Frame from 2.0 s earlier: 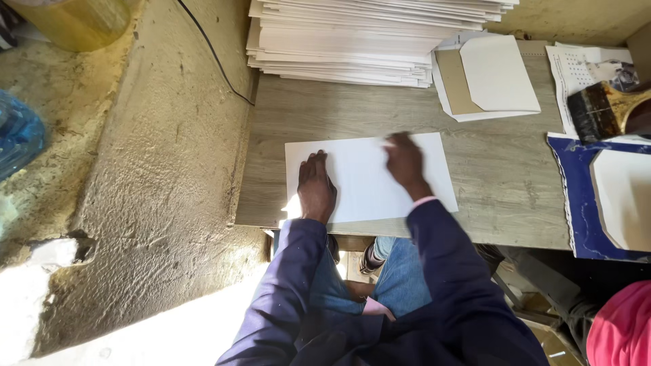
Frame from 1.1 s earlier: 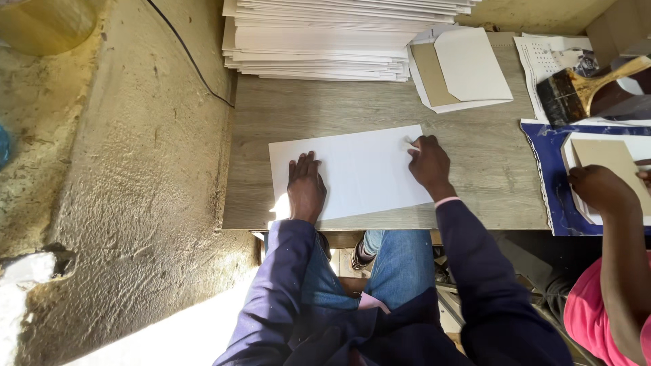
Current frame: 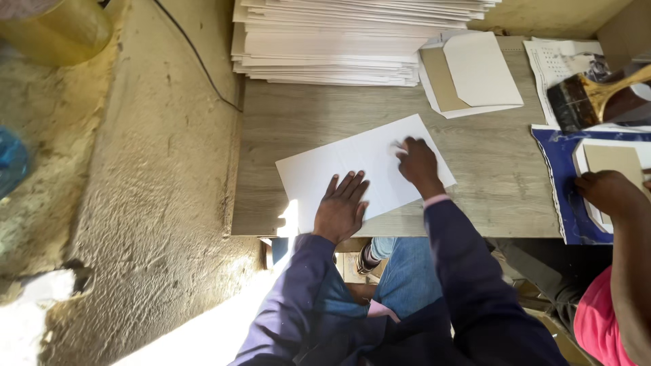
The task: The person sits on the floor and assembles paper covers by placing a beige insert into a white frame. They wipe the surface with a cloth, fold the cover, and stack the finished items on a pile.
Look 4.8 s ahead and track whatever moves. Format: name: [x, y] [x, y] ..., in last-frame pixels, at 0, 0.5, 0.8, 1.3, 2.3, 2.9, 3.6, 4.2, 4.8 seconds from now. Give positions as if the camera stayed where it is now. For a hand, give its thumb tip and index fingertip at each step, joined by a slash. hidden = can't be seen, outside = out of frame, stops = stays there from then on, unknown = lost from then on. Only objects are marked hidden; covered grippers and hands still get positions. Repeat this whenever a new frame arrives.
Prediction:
white paper-wrapped cover: [364, 175] [367, 175] [368, 175] [371, 185] outside outside stops
crumpled off-white cloth: [400, 148] [312, 171] [308, 181] [264, 183] [272, 186] [271, 190] [265, 191] [307, 111] [307, 111]
white cover with beige inserts: [470, 74] [470, 74] [470, 74] [470, 74] [470, 74] [470, 74] [475, 92] [418, 221] [372, 232]
left hand: [368, 203]/[369, 181] [357, 204]/[352, 205] [312, 191]/[311, 185] [271, 190]/[262, 183] [274, 193]/[270, 185] [274, 194]/[273, 186] [274, 192]/[269, 188] [358, 180]/[342, 202] [353, 233]/[350, 225]
right hand: [397, 154]/[404, 148] [304, 180]/[303, 171] [343, 221]/[346, 183] [345, 242]/[346, 224] outside [447, 104]/[442, 102] [500, 112]/[502, 125] [470, 227]/[463, 208] [424, 207]/[418, 189]

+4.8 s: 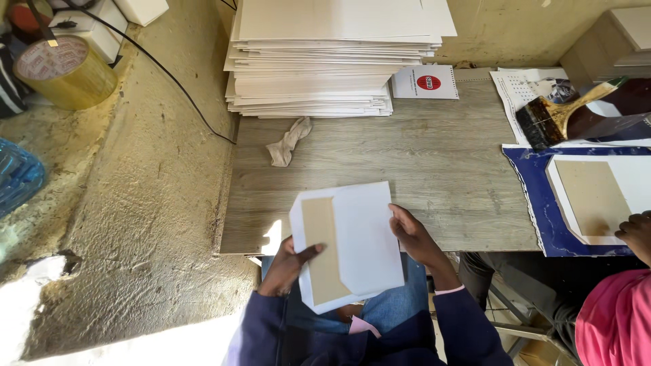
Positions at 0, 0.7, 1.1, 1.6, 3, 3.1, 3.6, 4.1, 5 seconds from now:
crumpled off-white cloth: [288, 142] [288, 142] [288, 142] [288, 142] [288, 142] [288, 142] [288, 142] [288, 142] [276, 134]
white cover with beige inserts: [346, 245] [355, 232] [345, 233] [346, 213] [345, 214] [344, 214] [342, 213] [340, 212] [335, 215]
left hand: [325, 245]/[323, 238] [300, 230]/[294, 218] [280, 195]/[276, 192] [282, 178]/[280, 175] [337, 190]/[338, 184] [336, 190]/[335, 182] [318, 186]/[310, 174] [309, 190]/[299, 175] [296, 188]/[293, 177]
right hand: [393, 221]/[391, 205] [440, 191]/[399, 196] [412, 181]/[406, 182] [400, 173]/[400, 166] [339, 184]/[337, 179] [338, 184]/[342, 184] [340, 187]/[352, 183] [358, 184]/[368, 172] [293, 166]/[285, 159]

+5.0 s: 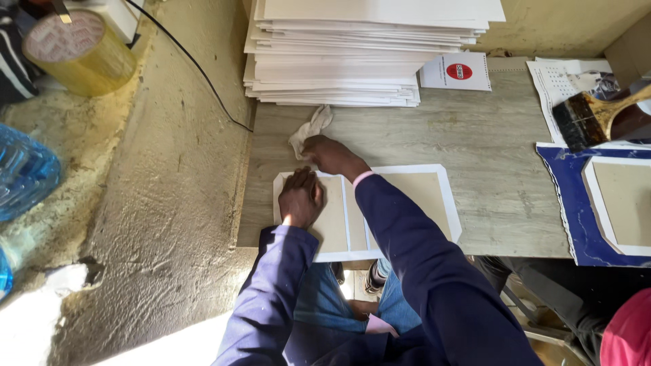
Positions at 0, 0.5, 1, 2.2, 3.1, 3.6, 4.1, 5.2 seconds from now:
crumpled off-white cloth: [309, 132] [444, 143] [384, 134] [286, 129] stops
white cover with beige inserts: [358, 213] [363, 212] [362, 211] [363, 215] [387, 224] [367, 198] [352, 206] [353, 207]
left hand: [317, 183]/[314, 172] [315, 182]/[314, 172] [314, 182]/[314, 173] [336, 259]/[334, 270] [357, 247]/[326, 210] [308, 187]/[302, 178] [331, 175]/[326, 161] [335, 185]/[335, 170]
right hand: [314, 159]/[306, 151] [434, 170]/[438, 168] [380, 167]/[378, 163] [327, 164]/[328, 149] [355, 189]/[360, 186] [439, 141]/[436, 134] [357, 178]/[373, 159] [352, 185]/[369, 173]

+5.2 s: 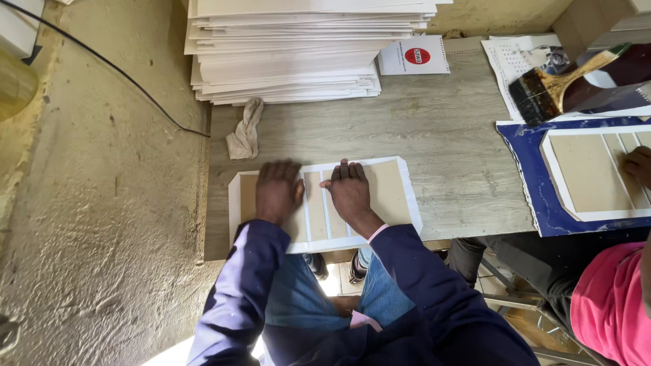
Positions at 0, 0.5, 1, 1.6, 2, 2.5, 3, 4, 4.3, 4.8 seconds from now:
crumpled off-white cloth: [245, 131] [245, 131] [245, 131] [311, 148] [376, 145] [258, 156] [320, 144] [350, 111] stops
white cover with beige inserts: [323, 205] [325, 207] [326, 205] [323, 210] [324, 208] [320, 211] [323, 206] [341, 238] [346, 237] [335, 228]
left hand: [302, 185]/[300, 170] [286, 182]/[285, 180] [283, 189]/[268, 170] [271, 188]/[270, 179] [272, 187]/[270, 178] [274, 193]/[272, 192] [282, 272]/[288, 286] [257, 175]/[260, 166] [275, 168]/[275, 165] [277, 150]/[278, 147]
right hand: [320, 183]/[337, 169] [326, 181]/[346, 166] [345, 174]/[365, 173] [311, 172]/[309, 161] [368, 164]/[375, 154] [251, 183]/[258, 173] [315, 167]/[322, 134] [354, 151]/[345, 148] [356, 140]/[355, 135] [368, 136]/[366, 140]

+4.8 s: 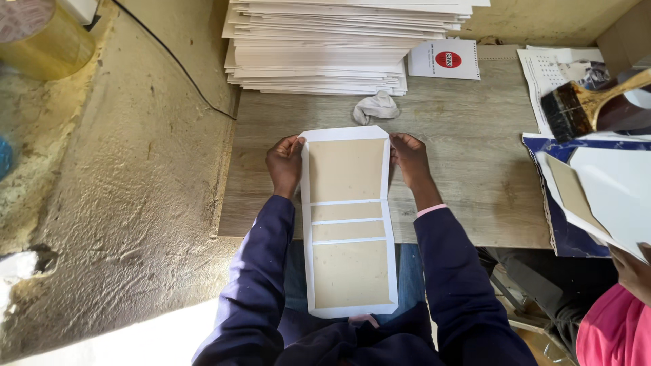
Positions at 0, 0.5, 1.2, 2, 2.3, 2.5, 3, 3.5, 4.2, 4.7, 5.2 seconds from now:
crumpled off-white cloth: [375, 108] [375, 108] [375, 108] [375, 108] [375, 108] [375, 108] [338, 132] [425, 112] stops
white cover with beige inserts: [348, 221] [346, 227] [349, 230] [352, 233] [349, 230] [349, 230] [348, 230] [351, 232] [352, 213] [352, 247] [351, 249]
left hand: [301, 139]/[302, 136] [287, 151]/[292, 147] [299, 152]/[301, 152] [319, 168]/[320, 157] [322, 167]/[322, 156] [323, 165]/[324, 152] [320, 171]/[323, 164] [306, 164]/[313, 156] [271, 165]/[287, 160] [299, 169]/[305, 165] [301, 172]/[303, 169]
right hand: [391, 134]/[389, 138] [379, 135]/[376, 143] [366, 144]/[360, 141] [327, 171]/[330, 165] [332, 168]/[358, 153] [341, 166]/[356, 165] [330, 160]/[330, 160] [334, 231]/[329, 225] [423, 144]/[424, 137] [383, 161]/[378, 157] [389, 162]/[387, 161]

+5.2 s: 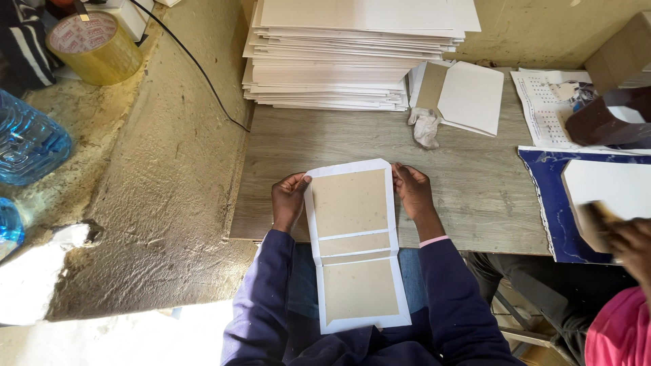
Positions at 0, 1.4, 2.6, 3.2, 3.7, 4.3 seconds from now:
crumpled off-white cloth: [424, 127] [424, 127] [424, 127] [366, 148] [392, 157] [434, 163]
left hand: [308, 177]/[310, 174] [315, 163]/[318, 160] [339, 181]/[342, 167] [335, 186]/[340, 177] [329, 190]/[331, 187] [337, 229]/[333, 217]
right hand: [391, 167]/[389, 167] [362, 170]/[365, 159] [407, 143]/[405, 137] [368, 178]/[371, 175] [397, 183]/[399, 181] [428, 186]/[427, 184]

